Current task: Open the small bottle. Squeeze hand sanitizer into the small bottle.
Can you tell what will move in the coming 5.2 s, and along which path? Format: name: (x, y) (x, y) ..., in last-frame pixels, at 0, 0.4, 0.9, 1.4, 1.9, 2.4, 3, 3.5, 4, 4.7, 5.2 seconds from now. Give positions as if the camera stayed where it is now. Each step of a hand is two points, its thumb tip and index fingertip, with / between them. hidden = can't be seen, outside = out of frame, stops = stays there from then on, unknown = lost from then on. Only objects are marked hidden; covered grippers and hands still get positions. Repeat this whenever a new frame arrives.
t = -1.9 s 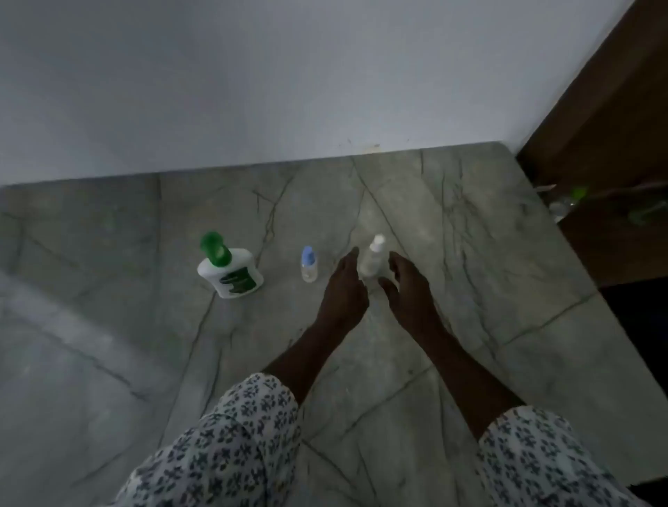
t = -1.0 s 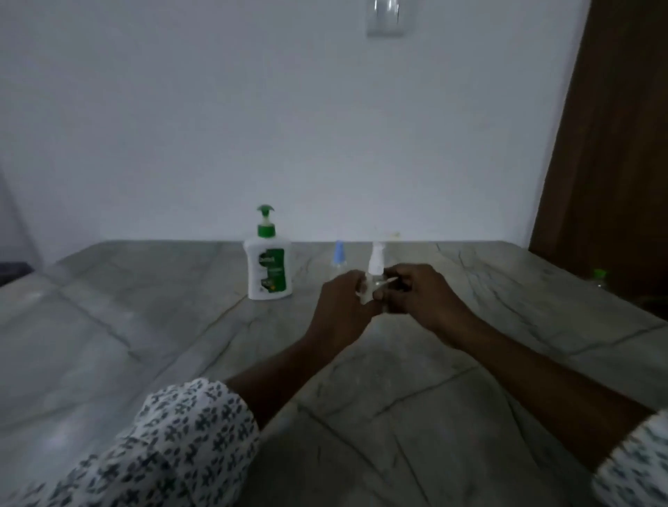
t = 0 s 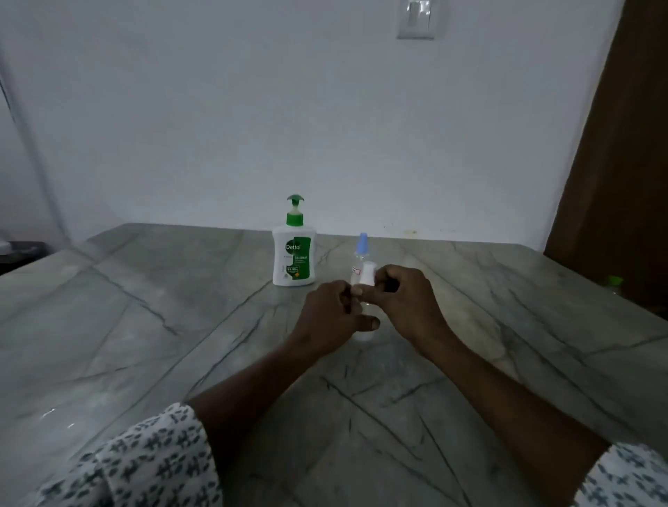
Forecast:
white spray cap with tube: (368, 274) (367, 278) (369, 278) (369, 276) (369, 277) (368, 275) (376, 256) (371, 232) (379, 223) (376, 299) (390, 293)
left hand: (378, 321)/(358, 310) (380, 323)/(360, 309) (379, 324)/(363, 304) (378, 323)/(363, 304) (377, 323)/(363, 301) (376, 325)/(360, 312) (379, 326)/(361, 310) (380, 325)/(358, 308) (382, 328)/(359, 302) (371, 296)/(353, 279) (299, 269)/(284, 260)
right hand: (354, 288)/(374, 296) (378, 289)/(392, 246) (373, 282)/(363, 273) (357, 285)/(372, 270) (356, 286)/(377, 277) (361, 286)/(372, 281) (375, 263)/(375, 263) (378, 241)/(376, 242) (392, 236)/(392, 225) (379, 315)/(383, 288) (384, 309)/(386, 281)

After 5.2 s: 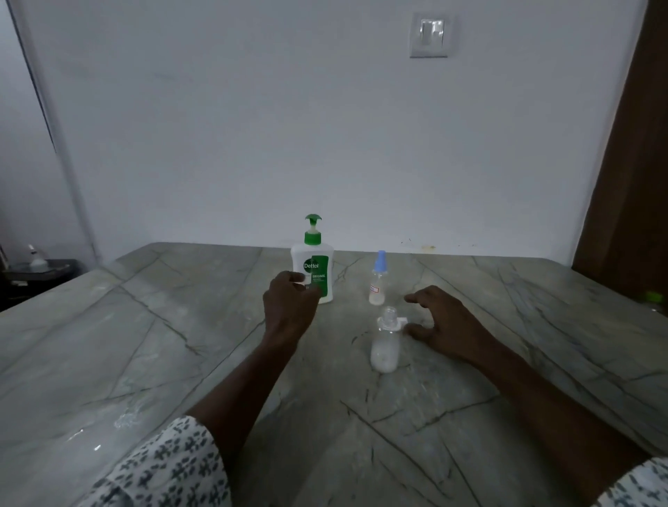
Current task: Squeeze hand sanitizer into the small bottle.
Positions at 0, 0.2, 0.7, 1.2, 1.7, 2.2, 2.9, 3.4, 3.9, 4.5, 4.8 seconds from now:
small clear plastic bottle: (386, 345) (386, 345) (386, 345) (386, 345) (383, 341) (392, 309) (367, 309) (372, 314) (367, 312) (363, 288) (364, 293)
white Dettol bottle with green pump: (313, 271) (313, 271) (309, 290) (306, 306) (308, 307) (318, 314) (303, 319) (311, 314) (304, 316) stops
left hand: (317, 288)/(303, 279) (316, 277)/(283, 255) (320, 294)/(301, 272) (251, 217)/(293, 232) (297, 221)/(343, 268) (330, 227)/(340, 284) (346, 258)/(291, 212) (341, 290)/(308, 224) (323, 282)/(301, 225) (333, 279)/(319, 254) (335, 278)/(324, 261)
right hand: (404, 328)/(405, 299) (407, 327)/(403, 300) (412, 318)/(406, 293) (414, 315)/(401, 301) (374, 348)/(379, 319) (377, 312)/(388, 284) (351, 313)/(365, 286) (355, 317)/(372, 287) (350, 316)/(366, 286) (345, 290)/(364, 263) (348, 297)/(364, 271)

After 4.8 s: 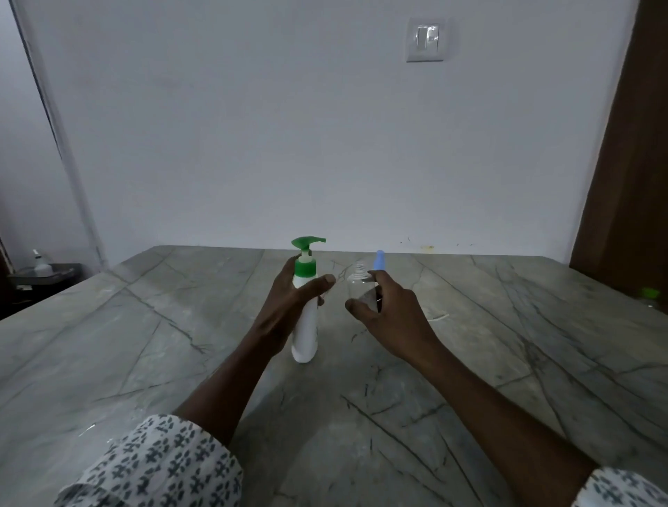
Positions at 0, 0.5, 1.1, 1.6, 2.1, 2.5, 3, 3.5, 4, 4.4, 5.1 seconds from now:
small clear plastic bottle: (362, 293) (355, 297) (365, 280) (367, 278) (382, 293) (385, 293) (383, 296) stops
left hand: (333, 278)/(323, 262) (316, 239)/(339, 272) (331, 233)/(344, 275) (339, 240)/(350, 279) (341, 246)/(344, 284) (348, 249)/(351, 277) (344, 254)/(344, 285) (344, 257)/(346, 284) (347, 254)/(348, 289) (343, 258)/(345, 289) (343, 258)/(342, 286)
right hand: (346, 296)/(362, 271) (337, 300)/(353, 272) (348, 288)/(357, 252) (355, 287)/(361, 248) (361, 300)/(373, 271) (365, 300)/(376, 269) (363, 304)/(371, 275) (365, 308)/(372, 277) (363, 303)/(370, 275) (366, 312)/(378, 285) (373, 324)/(379, 286)

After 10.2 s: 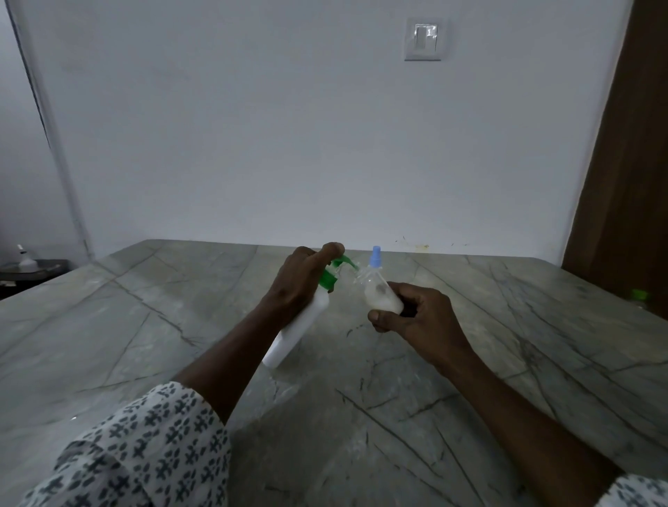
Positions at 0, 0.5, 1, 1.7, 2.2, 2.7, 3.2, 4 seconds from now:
left hand: (340, 246)/(344, 277) (340, 230)/(342, 276) (342, 240)/(345, 273) (342, 240)/(344, 273) (335, 245)/(343, 277) (341, 250)/(343, 278) (348, 240)/(344, 280) (342, 250)/(336, 277)

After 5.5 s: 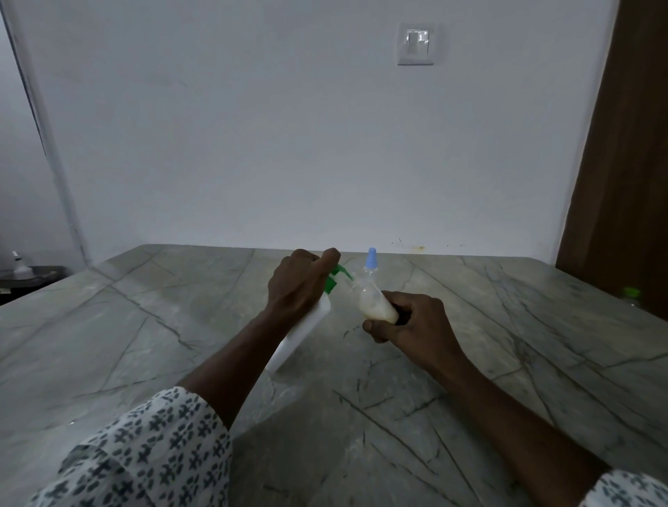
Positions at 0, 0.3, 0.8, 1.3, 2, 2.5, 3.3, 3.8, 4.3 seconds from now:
left hand: (333, 251)/(329, 280) (341, 240)/(327, 280) (339, 242)/(324, 283) (331, 253)/(327, 280) (341, 243)/(333, 278) (334, 247)/(338, 277) (332, 252)/(336, 279) (336, 252)/(334, 278) (337, 243)/(342, 275)

